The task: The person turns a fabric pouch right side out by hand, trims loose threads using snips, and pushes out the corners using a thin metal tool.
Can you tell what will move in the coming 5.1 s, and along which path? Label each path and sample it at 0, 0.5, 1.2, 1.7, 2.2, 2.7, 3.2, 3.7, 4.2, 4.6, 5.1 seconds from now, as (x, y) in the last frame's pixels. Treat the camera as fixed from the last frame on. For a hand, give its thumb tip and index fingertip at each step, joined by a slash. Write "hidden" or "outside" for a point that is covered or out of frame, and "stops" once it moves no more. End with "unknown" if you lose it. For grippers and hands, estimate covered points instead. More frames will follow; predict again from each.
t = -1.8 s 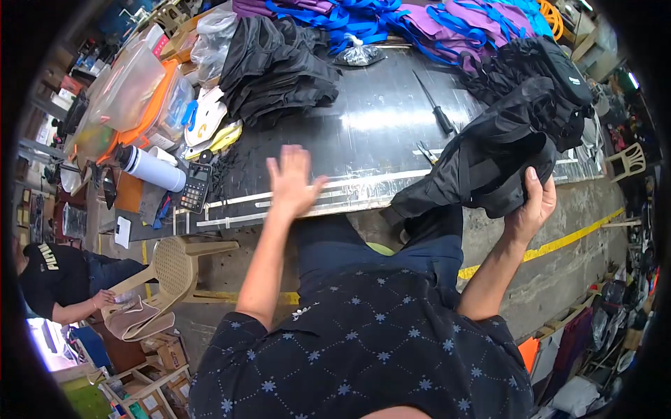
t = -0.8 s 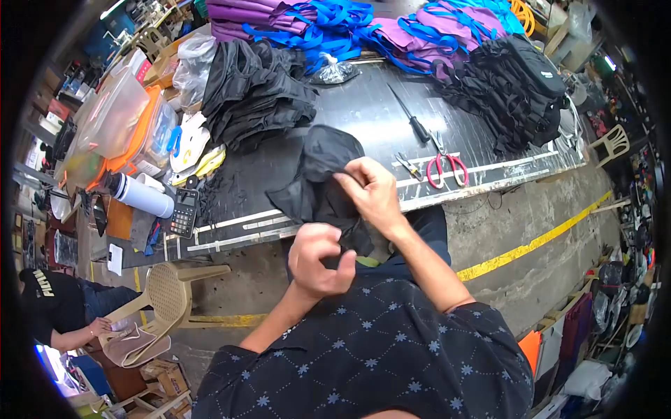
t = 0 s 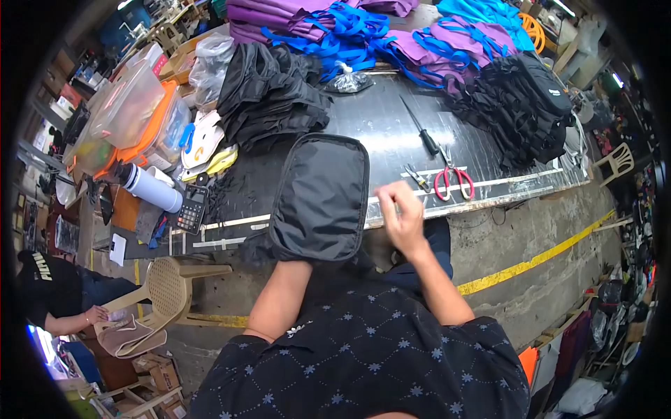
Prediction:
black fabric Yamaha pouch: (320, 199) (328, 202) (340, 206) (338, 216) (344, 222) (343, 223) (332, 201) (337, 201) (329, 202) (328, 198) (360, 180)
left hand: (338, 191)/(344, 172) (353, 197)/(352, 171) (372, 205)/(372, 171) (375, 204)/(376, 185) (357, 221)/(363, 196) (344, 218)/(351, 201) (330, 223)/(329, 209) (345, 194)/(356, 181) (367, 181)/(374, 163) (366, 178)/(365, 172) (392, 184)/(394, 171)
right hand: (380, 197)/(380, 196) (418, 185)/(426, 171) (400, 154)/(403, 138) (348, 204)/(349, 197) (364, 186)/(365, 179) (423, 150)/(415, 160) (492, 196)/(503, 194) (376, 159)/(379, 153) (357, 155)/(364, 153) (343, 163)/(345, 174) (408, 151)/(392, 165)

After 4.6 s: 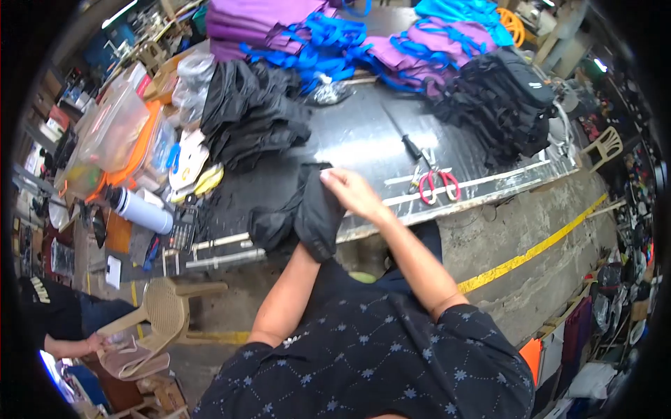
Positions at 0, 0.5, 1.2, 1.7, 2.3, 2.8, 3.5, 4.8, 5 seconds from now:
black fabric Yamaha pouch: (312, 212) (341, 192) (328, 225) (338, 213) (326, 168) (379, 165) (352, 240) (352, 241) (353, 249)
left hand: (348, 189)/(347, 183) (373, 194)/(375, 181) (349, 218)/(350, 196) (377, 208)/(372, 185) (311, 165)/(298, 179) (371, 218)/(358, 222) (344, 201)/(337, 197) (327, 227)/(346, 218) (338, 259)/(351, 238)
right hand: (325, 176)/(328, 187) (386, 161)/(372, 175) (393, 173)/(378, 189) (346, 171)/(373, 184) (400, 143)/(378, 152) (441, 112)/(416, 133) (350, 183)/(351, 182) (371, 154)/(362, 188) (327, 197)/(343, 228)

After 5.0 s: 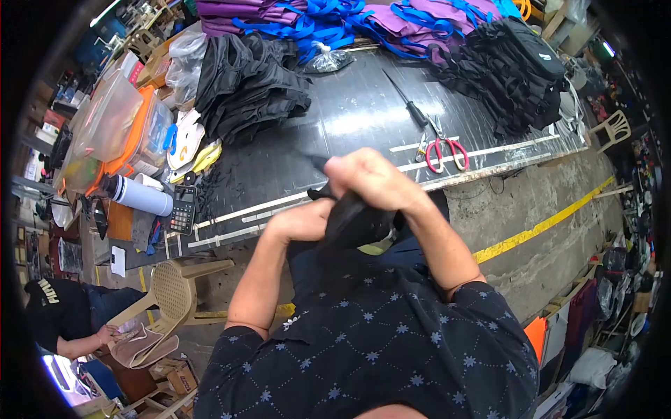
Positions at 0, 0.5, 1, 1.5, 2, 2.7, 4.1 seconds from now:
black fabric Yamaha pouch: (356, 220) (345, 167) (297, 145) (302, 161) (354, 234) (335, 226) (339, 217)
left hand: (342, 232)/(354, 208) (351, 189)/(350, 156) (291, 143)/(285, 112) (306, 157)/(301, 129) (372, 222)/(374, 192) (346, 210)/(349, 185) (328, 213)/(356, 199)
right hand: (326, 165)/(345, 198) (305, 252)/(310, 237) (330, 212)/(328, 210) (327, 241)/(323, 236) (359, 151)/(361, 175) (356, 138)/(365, 160) (395, 141)/(393, 154)

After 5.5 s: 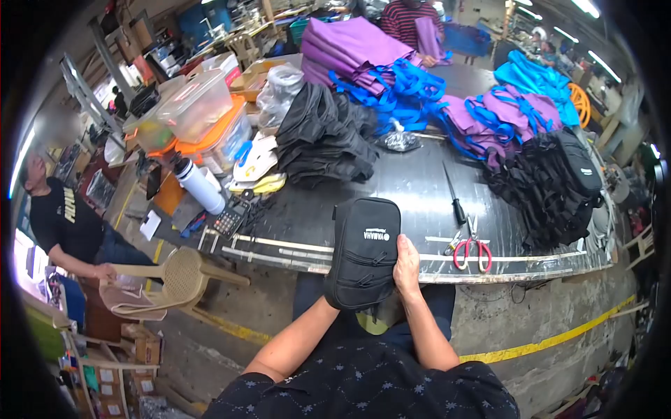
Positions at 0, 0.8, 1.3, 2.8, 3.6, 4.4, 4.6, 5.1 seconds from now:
black fabric Yamaha pouch: (365, 253) (370, 247) (365, 246) (366, 255) (349, 208) (355, 218) (347, 216) (344, 245)
left hand: (365, 256)/(380, 244) (355, 244)/(372, 237) unknown
right hand: (405, 233)/(392, 244) (410, 235)/(406, 247) (402, 237)/(402, 249) (401, 251)/(380, 246) (428, 243)/(404, 245) (401, 249)/(403, 241) (408, 247)/(394, 244) (401, 230)/(396, 233)

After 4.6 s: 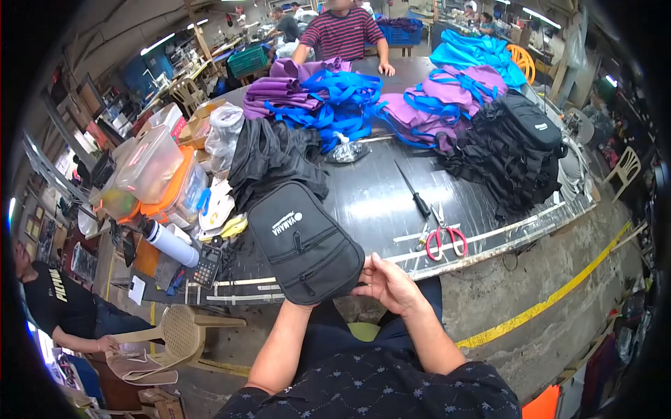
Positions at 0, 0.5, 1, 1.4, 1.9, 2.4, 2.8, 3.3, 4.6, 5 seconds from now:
black fabric Yamaha pouch: (304, 243) (310, 270) (343, 260) (349, 248) (337, 232) (346, 225) (340, 222) (335, 225) (340, 235) (342, 232)
left hand: (306, 254)/(324, 240) (364, 296)/(367, 301) (333, 256)/(325, 242) (344, 236)/(346, 235) (345, 260)/(340, 259) (355, 243)/(353, 240) (356, 247)/(353, 244) (353, 252)/(351, 247) (344, 260)/(343, 260) (350, 260)/(349, 255)
right hand: (368, 258)/(356, 257) (359, 243)/(354, 247) (342, 230)/(337, 237) (351, 212)/(341, 222) (359, 217)/(353, 225) (362, 221)/(357, 228) (365, 226)/(360, 229) (353, 232)/(352, 237) (420, 240)/(424, 232) (421, 244)/(416, 238)

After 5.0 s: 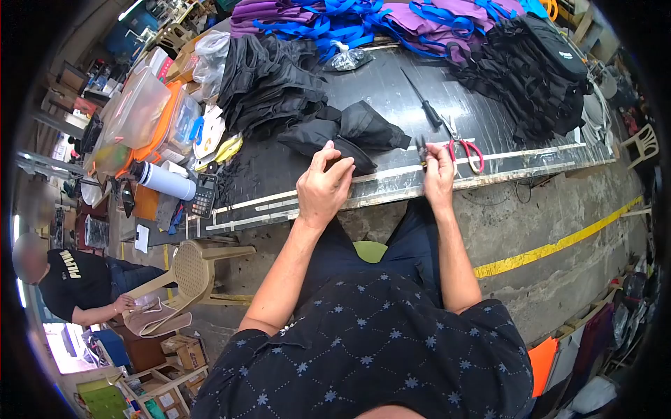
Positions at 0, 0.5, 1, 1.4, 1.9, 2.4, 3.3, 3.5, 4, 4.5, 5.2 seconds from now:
black fabric Yamaha pouch: (338, 136) (328, 140) (321, 159) (357, 160) (365, 176) (361, 177) (350, 158) (348, 160) (343, 165) (348, 169) (349, 174)
small metal thread snips: (423, 153) (355, 139) (343, 134) (389, 150) (392, 172) (381, 174) (379, 164) (372, 160) (380, 170) (384, 170) (385, 176)
left hand: (348, 168)/(347, 162) (310, 151)/(307, 149) (300, 158)/(295, 148) (342, 155)/(341, 152) (355, 154)/(355, 150) (356, 156)/(355, 153) (343, 163)/(343, 152) (338, 163)/(337, 156) (340, 173)/(337, 173) (327, 165)/(324, 158) (335, 172)/(332, 167)
right hand: (431, 155)/(426, 147) (335, 142)/(341, 137) (328, 144)/(333, 132) (374, 152)/(383, 132) (383, 171)/(390, 164) (375, 172)/(381, 163) (360, 163)/(372, 150) (354, 161)/(364, 148) (361, 173)/(373, 157) (363, 173)/(375, 157) (365, 178)/(378, 168)

